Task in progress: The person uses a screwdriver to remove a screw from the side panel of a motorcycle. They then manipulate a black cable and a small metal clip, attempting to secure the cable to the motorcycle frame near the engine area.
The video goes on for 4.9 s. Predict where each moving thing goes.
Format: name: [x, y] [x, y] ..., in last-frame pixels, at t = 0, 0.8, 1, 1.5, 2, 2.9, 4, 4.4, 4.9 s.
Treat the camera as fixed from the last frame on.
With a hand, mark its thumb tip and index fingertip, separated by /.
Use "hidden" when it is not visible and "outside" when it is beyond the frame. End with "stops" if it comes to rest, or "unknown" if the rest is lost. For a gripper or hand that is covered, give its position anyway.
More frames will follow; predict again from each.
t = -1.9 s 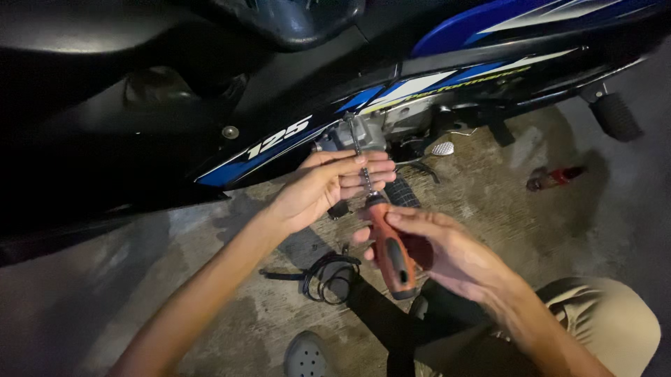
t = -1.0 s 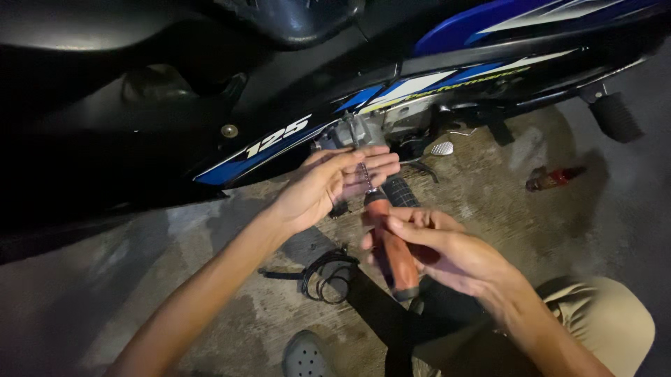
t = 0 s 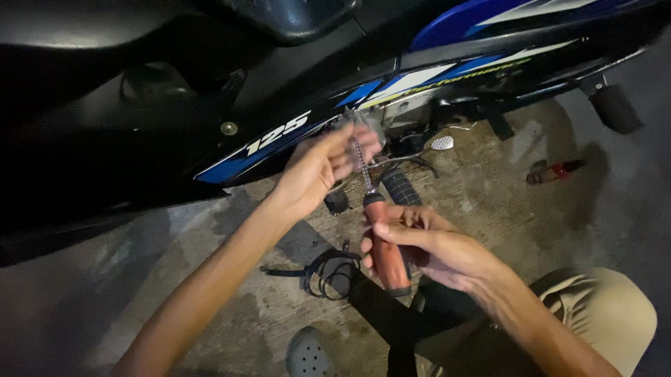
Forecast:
left hand: [348, 129]/[365, 131] [340, 116]/[361, 121] [339, 117]/[361, 120] [341, 118]/[362, 118] stops
right hand: [382, 228]/[369, 224] [384, 209]/[384, 225] [399, 200]/[374, 220] [385, 201]/[377, 210] [380, 200]/[377, 221] [390, 194]/[370, 237] [403, 203]/[369, 224] [405, 194]/[378, 221] [400, 197]/[370, 218]

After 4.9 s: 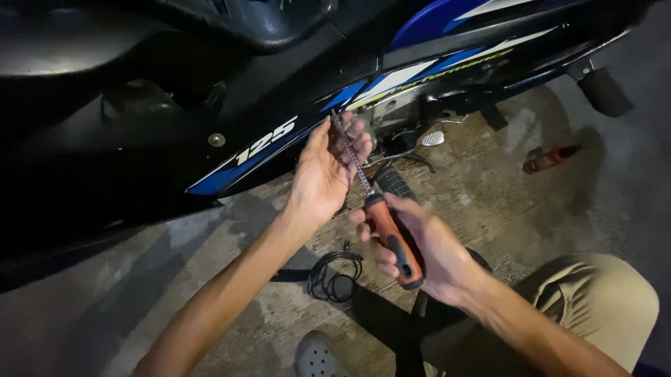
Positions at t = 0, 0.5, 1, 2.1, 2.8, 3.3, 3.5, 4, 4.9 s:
right hand: [390, 197]/[362, 220] [390, 198]/[365, 227] [383, 196]/[361, 231] [376, 203]/[374, 219] [400, 200]/[367, 224] [395, 200]/[381, 226] [391, 203]/[364, 220] [392, 199]/[365, 229] [394, 195]/[360, 218]

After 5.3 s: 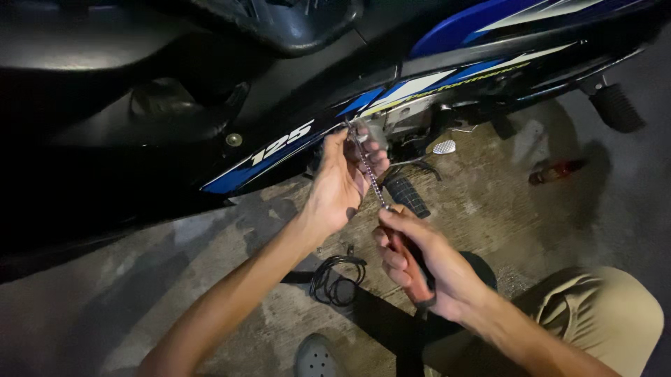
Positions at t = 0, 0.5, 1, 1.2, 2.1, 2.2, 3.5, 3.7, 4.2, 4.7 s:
orange-handled screwdriver: [388, 215] [402, 251] [393, 239] [385, 237] stops
black coiled cable-like guard: [335, 280] [335, 280] [335, 280] [335, 280] [335, 280] [327, 266] [340, 270] [338, 270] [321, 234] [271, 235]
left hand: [341, 130]/[365, 135] [368, 247]/[369, 242] [339, 244]/[338, 233] [333, 243]/[335, 230] [335, 252]/[340, 240] [332, 254]/[330, 245] [331, 310]/[331, 296] [319, 304]/[321, 302] [244, 309]/[252, 299] [263, 227]/[271, 220]
right hand: [389, 214]/[389, 227] [409, 261]/[417, 263] [398, 246]/[398, 231] [388, 247]/[386, 227] [373, 269]/[371, 256] [375, 267]/[384, 260] [370, 267]/[363, 244] [381, 265]/[372, 246] [376, 192]/[369, 173] [369, 180]/[368, 162]

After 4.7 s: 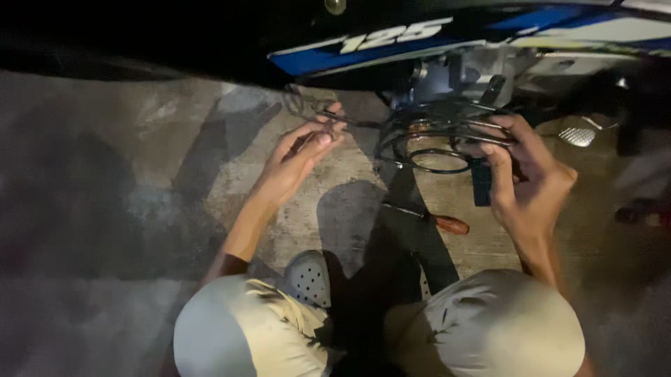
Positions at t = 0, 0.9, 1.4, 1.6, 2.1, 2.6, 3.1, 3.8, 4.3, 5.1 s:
black coiled cable-like guard: [432, 136] [459, 104] [448, 107] [443, 117] [457, 99] [465, 96] [461, 101] [462, 95] [462, 93] [462, 90]
left hand: [326, 139]/[337, 136] [335, 105]/[343, 108] [334, 105]/[340, 110] [333, 108]/[340, 112] [336, 105]/[343, 109] [338, 111]/[346, 110] [344, 112]/[346, 109] [340, 111]/[341, 111] [344, 109]/[342, 108] [343, 106]/[343, 104]
right hand: [486, 142]/[498, 119] [495, 120]/[510, 88] [498, 119]/[503, 94] [507, 114]/[502, 97] [499, 94]/[511, 68] [525, 100]/[541, 83] [504, 110]/[514, 110] [470, 132]/[499, 145] [379, 199]/[388, 197] [376, 194]/[389, 194]

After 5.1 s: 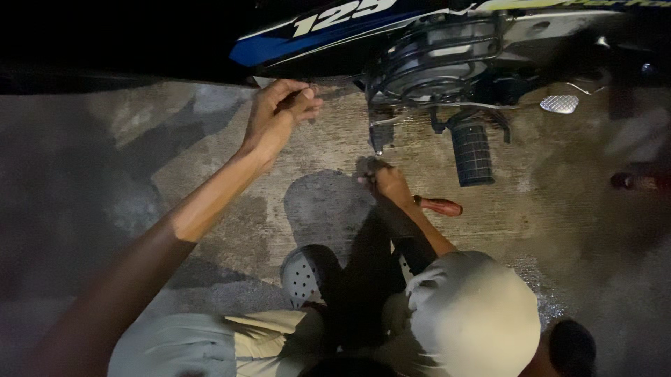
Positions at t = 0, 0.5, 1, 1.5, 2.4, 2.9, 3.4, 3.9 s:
left hand: [310, 91]/[312, 89] [311, 96]/[315, 92] [312, 97]/[315, 92] [312, 93]/[315, 93] [361, 136]/[361, 122] [368, 138]/[368, 126] [369, 132]/[374, 121] [372, 131]/[377, 120]
right hand: [365, 180]/[378, 179] [345, 177]/[342, 171] [360, 164]/[357, 156] [382, 130]/[387, 116] [395, 133]/[397, 116] [396, 133]/[399, 122] [398, 131]/[397, 117] [400, 132]/[398, 113]

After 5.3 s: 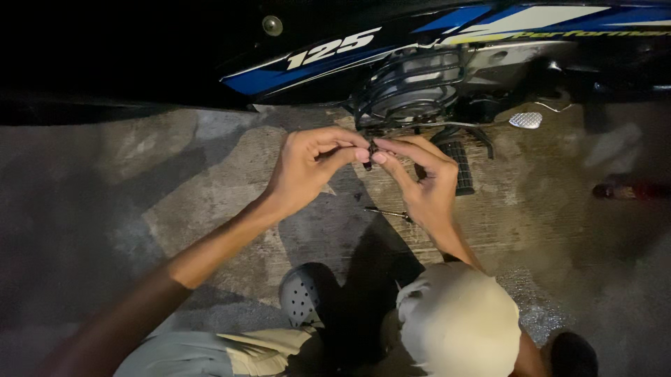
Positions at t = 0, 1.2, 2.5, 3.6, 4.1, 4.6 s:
small metal clip: [372, 150] [375, 155] [381, 158] [380, 158] [384, 159] [382, 152]
left hand: [361, 156]/[366, 146] [364, 159]/[368, 149] [366, 166]/[370, 152] [367, 167]/[372, 151] [371, 173]/[377, 149] [371, 164]/[375, 147]
right hand: [378, 158]/[380, 139] [381, 164]/[384, 140] [387, 163]/[389, 144] [384, 166]/[387, 148] [391, 160]/[388, 151] [387, 166]/[389, 143]

